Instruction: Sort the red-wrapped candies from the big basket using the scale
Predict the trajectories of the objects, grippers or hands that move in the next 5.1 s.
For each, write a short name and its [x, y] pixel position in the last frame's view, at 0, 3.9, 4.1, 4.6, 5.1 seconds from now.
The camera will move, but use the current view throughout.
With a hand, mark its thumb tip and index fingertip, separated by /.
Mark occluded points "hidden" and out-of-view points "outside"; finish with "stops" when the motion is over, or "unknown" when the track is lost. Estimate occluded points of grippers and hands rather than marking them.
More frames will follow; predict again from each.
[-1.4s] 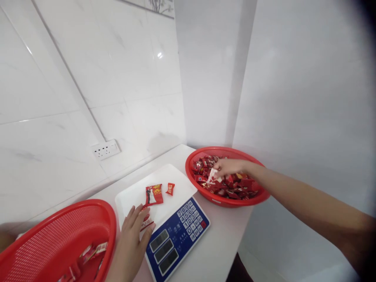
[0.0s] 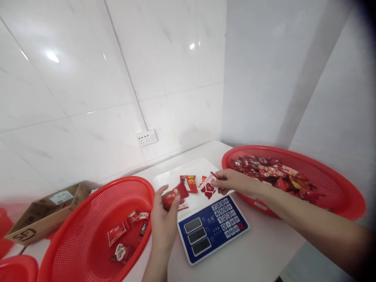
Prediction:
red packet with circle patterns: [175, 196] [199, 191] stops
left hand: [178, 195]/[168, 186] [186, 201]/[184, 194] [203, 192]/[200, 185] [270, 197]/[266, 192] [243, 173]/[243, 168]
right hand: [209, 186]/[211, 189] outside outside outside outside

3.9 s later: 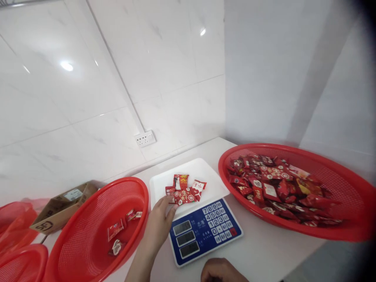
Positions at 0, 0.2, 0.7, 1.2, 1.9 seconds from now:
small bright red candy: hidden hidden hidden [233, 173] [185, 191]
left hand: [173, 205]/[174, 197] [190, 197]/[188, 189] [267, 203]/[265, 197] [233, 178]/[235, 172] [162, 246]/[166, 239]

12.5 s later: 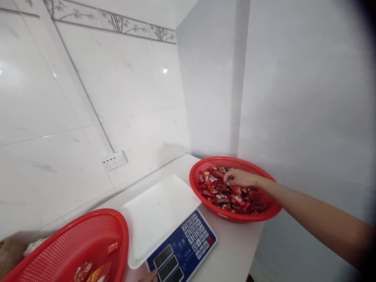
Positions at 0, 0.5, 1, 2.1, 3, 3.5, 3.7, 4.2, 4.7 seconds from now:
long red candy bar: hidden [221, 173] [198, 189] [156, 224] stops
narrow red candy with white label: hidden hidden hidden hidden [178, 216] [163, 209] stops
right hand: [227, 184]/[226, 184] [224, 174]/[222, 172] [207, 190]/[200, 189] [236, 201]/[233, 202] [190, 210]/[186, 207] [244, 205]/[231, 197] [247, 211]/[230, 202] [237, 189]/[232, 192] [222, 189]/[219, 192]

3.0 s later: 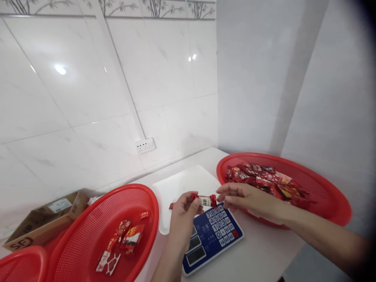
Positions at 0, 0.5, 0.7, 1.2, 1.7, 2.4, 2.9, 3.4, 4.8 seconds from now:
narrow red candy with white label: [205, 201] [189, 193] stops
dark red candy with white emblem: hidden hidden hidden hidden [256, 181] [191, 184] stops
red rectangular candy packet: hidden hidden hidden hidden hidden hidden hidden [262, 170] [207, 219]
left hand: [199, 197]/[199, 194] [188, 193]/[181, 180] [187, 197]/[183, 184] [186, 202]/[184, 194] [188, 205]/[186, 196] [169, 223]/[169, 211] [170, 228]/[167, 219] [180, 226]/[178, 217] [209, 232]/[202, 214]
right hand: [222, 197]/[216, 195] [285, 207]/[267, 196] [288, 214]/[264, 201] [277, 189]/[269, 191] [256, 187]/[252, 189] [202, 189]/[198, 176] [281, 210]/[258, 184] [263, 176]/[255, 165] [214, 218]/[199, 198]

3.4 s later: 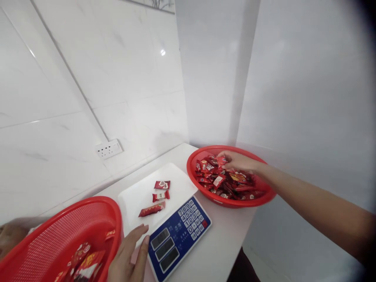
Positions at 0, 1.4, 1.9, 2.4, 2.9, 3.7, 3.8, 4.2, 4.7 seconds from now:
dark red candy with white emblem: [162, 185] [162, 185] [162, 185] [144, 189] stops
red rectangular candy packet: [222, 161] [178, 219] [172, 204] [167, 193] [163, 183] stops
dark red candy with white emblem: hidden hidden hidden hidden hidden [222, 156] [222, 156] [217, 158] [214, 172]
left hand: [146, 239]/[145, 228] [175, 237]/[171, 218] [150, 247]/[147, 230] [142, 252]/[139, 234] [156, 241]/[149, 226] unknown
right hand: [223, 167]/[216, 158] [181, 220]/[167, 200] [159, 212]/[157, 189] [147, 201]/[145, 190] [230, 197]/[213, 183] [221, 156]/[218, 157] [220, 155]/[219, 158] [216, 158]/[216, 161] [214, 166]/[211, 162]

